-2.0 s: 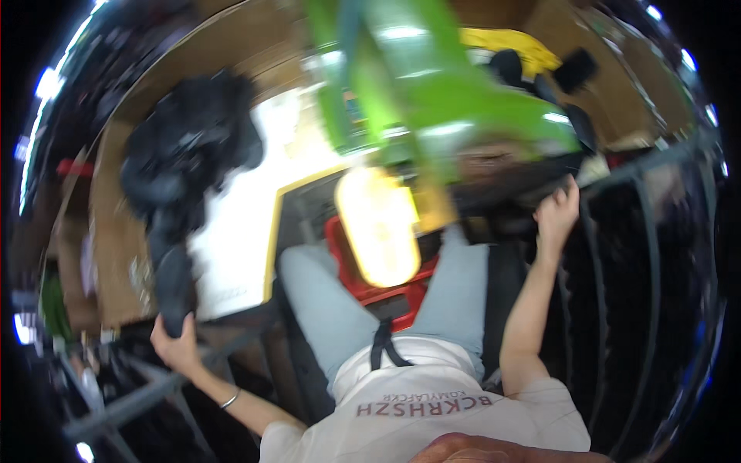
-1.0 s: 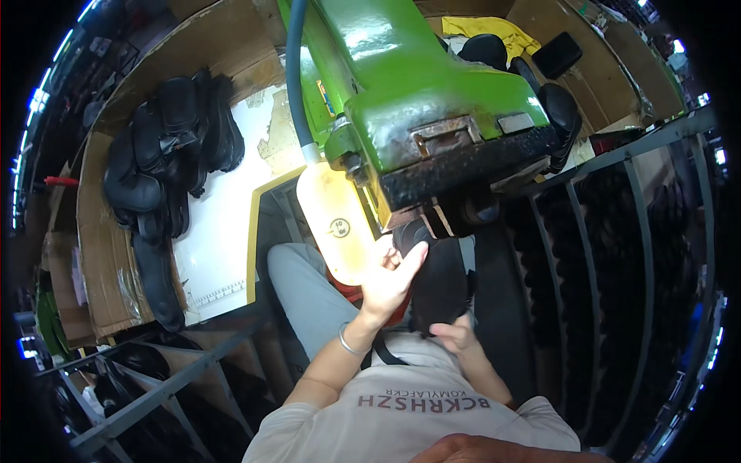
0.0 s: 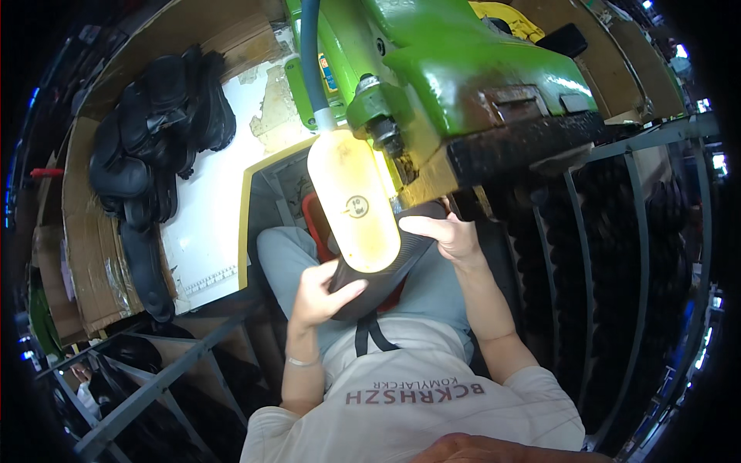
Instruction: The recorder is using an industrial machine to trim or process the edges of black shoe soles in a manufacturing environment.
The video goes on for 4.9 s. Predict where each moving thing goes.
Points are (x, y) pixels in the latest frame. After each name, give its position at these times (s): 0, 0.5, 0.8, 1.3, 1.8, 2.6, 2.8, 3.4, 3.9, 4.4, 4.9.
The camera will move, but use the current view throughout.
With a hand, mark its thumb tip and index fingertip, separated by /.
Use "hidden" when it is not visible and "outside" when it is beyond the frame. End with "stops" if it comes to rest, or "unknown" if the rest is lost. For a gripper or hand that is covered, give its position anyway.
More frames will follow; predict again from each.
black shoe sole: (391, 262) (431, 265) (458, 234) (435, 250) (407, 269) (394, 270) (399, 267) (456, 261) (427, 229) (355, 267) (402, 260)
left hand: (364, 280)/(363, 266) (395, 243)/(385, 225) (396, 231)/(387, 215) (424, 241)/(422, 230) (383, 241)/(387, 233) (364, 265)/(357, 266) (387, 240)/(385, 219) (391, 237)/(382, 222) (359, 238)/(355, 215) (313, 296)/(305, 289) (388, 284)/(378, 274)
right hand: (407, 224)/(410, 199) (467, 302)/(469, 284) (523, 205)/(525, 193) (423, 290)/(418, 274) (412, 326)/(403, 307) (410, 227)/(415, 206) (407, 230)/(410, 213) (509, 301)/(512, 279) (501, 173)/(496, 154) (403, 219)/(405, 195) (406, 223)/(410, 207)

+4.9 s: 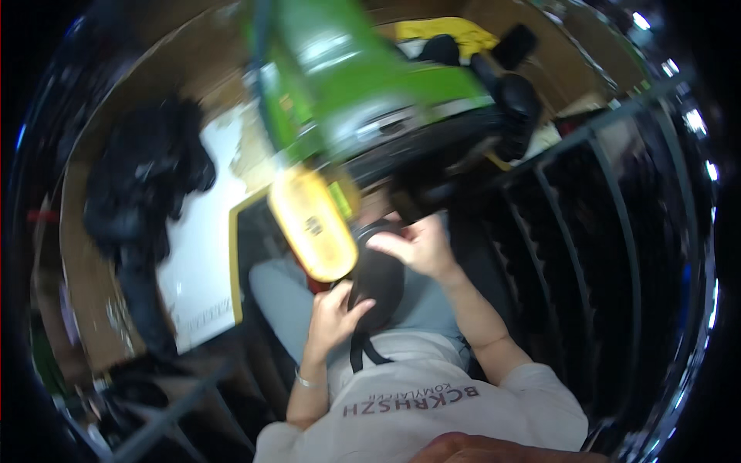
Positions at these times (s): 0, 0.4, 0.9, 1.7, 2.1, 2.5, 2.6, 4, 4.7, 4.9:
black shoe sole: (377, 278) (540, 98) (515, 96) hidden hidden hidden hidden hidden hidden hidden
black shoe sole: (144, 308) (141, 307) (145, 320) (396, 278) (417, 266) (395, 245) (385, 246) (386, 268) (387, 259) (349, 270)
left hand: (370, 303)/(360, 294) (157, 329)/(132, 338) (163, 341)/(144, 352) (390, 256)/(386, 242) (383, 249)/(381, 252) (365, 254)/(362, 250) (349, 262)/(344, 244) (379, 239)/(374, 242) (335, 270)/(326, 253) (295, 287)/(286, 271)
right hand: (374, 243)/(376, 227) (572, 138)/(587, 133) (515, 113)/(532, 118) (410, 314)/(408, 289) (461, 301)/(462, 268) (473, 190)/(470, 171) (458, 190)/(454, 168) (389, 253)/(409, 213) (455, 208)/(452, 199) (410, 225)/(406, 194)

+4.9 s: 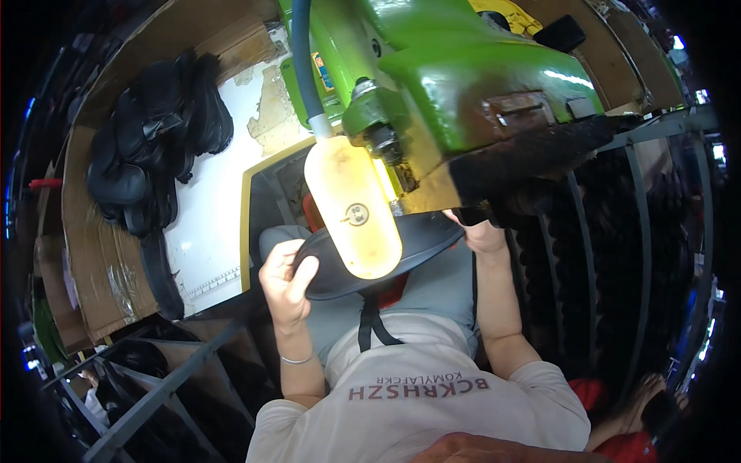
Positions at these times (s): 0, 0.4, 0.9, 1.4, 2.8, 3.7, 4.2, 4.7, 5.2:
black shoe sole: (380, 251) (401, 259) (419, 264) (545, 145) (583, 106) stops
black shoe sole: (160, 272) (160, 272) (160, 272) (160, 272) (160, 272) (378, 267) (425, 255) (456, 222) (376, 245)
left hand: (313, 259)/(305, 241) (390, 293)/(383, 277) (389, 237)/(384, 222) (535, 220)/(524, 177) (316, 224)/(308, 214) (363, 315)/(322, 266) (421, 219)/(421, 220) (405, 230)/(397, 222) (310, 272)/(307, 251)
right hand: (449, 207)/(447, 172) (405, 215)/(406, 182) (401, 236)/(414, 202) (562, 206)/(567, 195) (558, 171)/(570, 139) (426, 252)/(418, 238) (426, 304)/(421, 279) (514, 212)/(522, 190) (431, 221)/(436, 191)

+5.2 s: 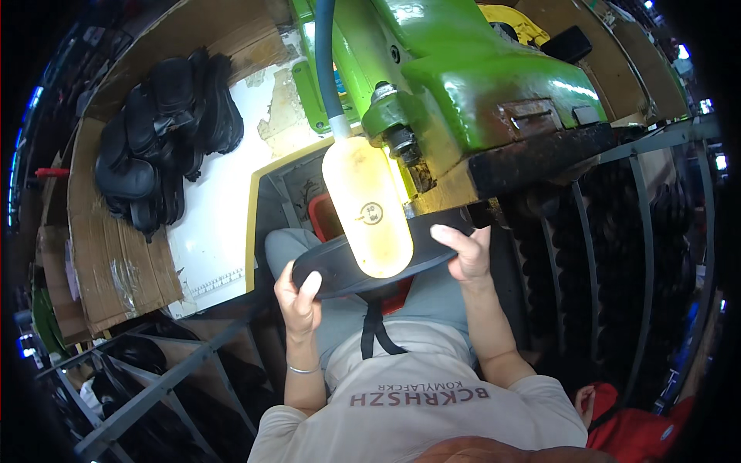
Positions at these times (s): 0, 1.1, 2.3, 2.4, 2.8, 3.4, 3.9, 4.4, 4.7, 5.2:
black shoe sole: (382, 252) (420, 250) (434, 258) (427, 262) (428, 260) (454, 255) (487, 226) (455, 223) (473, 228) (400, 244)
left hand: (316, 275)/(314, 255) (412, 228)/(401, 223) (425, 218)/(414, 229) (417, 222)/(407, 230) (416, 231)/(411, 226) (401, 245)/(390, 225) (431, 223)/(423, 216) (393, 235)/(381, 219) (413, 223)/(398, 224) (334, 246)/(324, 229)
right hand: (438, 229)/(444, 200) (467, 213)/(476, 198) (440, 307)/(441, 287) (436, 313)/(436, 293) (431, 303)/(428, 290) (507, 283)/(502, 279) (553, 197)/(544, 196) (517, 214)/(512, 203) (540, 202)/(532, 198) (473, 191)/(467, 180)

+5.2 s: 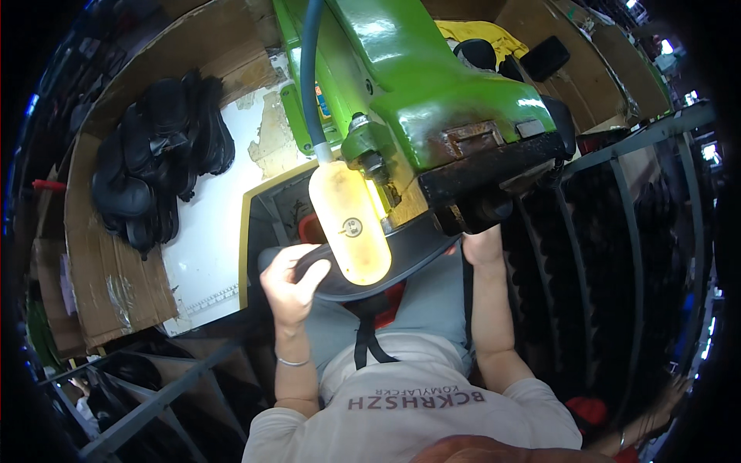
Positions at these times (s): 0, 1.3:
black shoe sole: (388, 258) (401, 274)
left hand: (324, 262)/(315, 246) (401, 263)/(393, 243)
right hand: (454, 205)/(448, 194) (425, 227)/(428, 218)

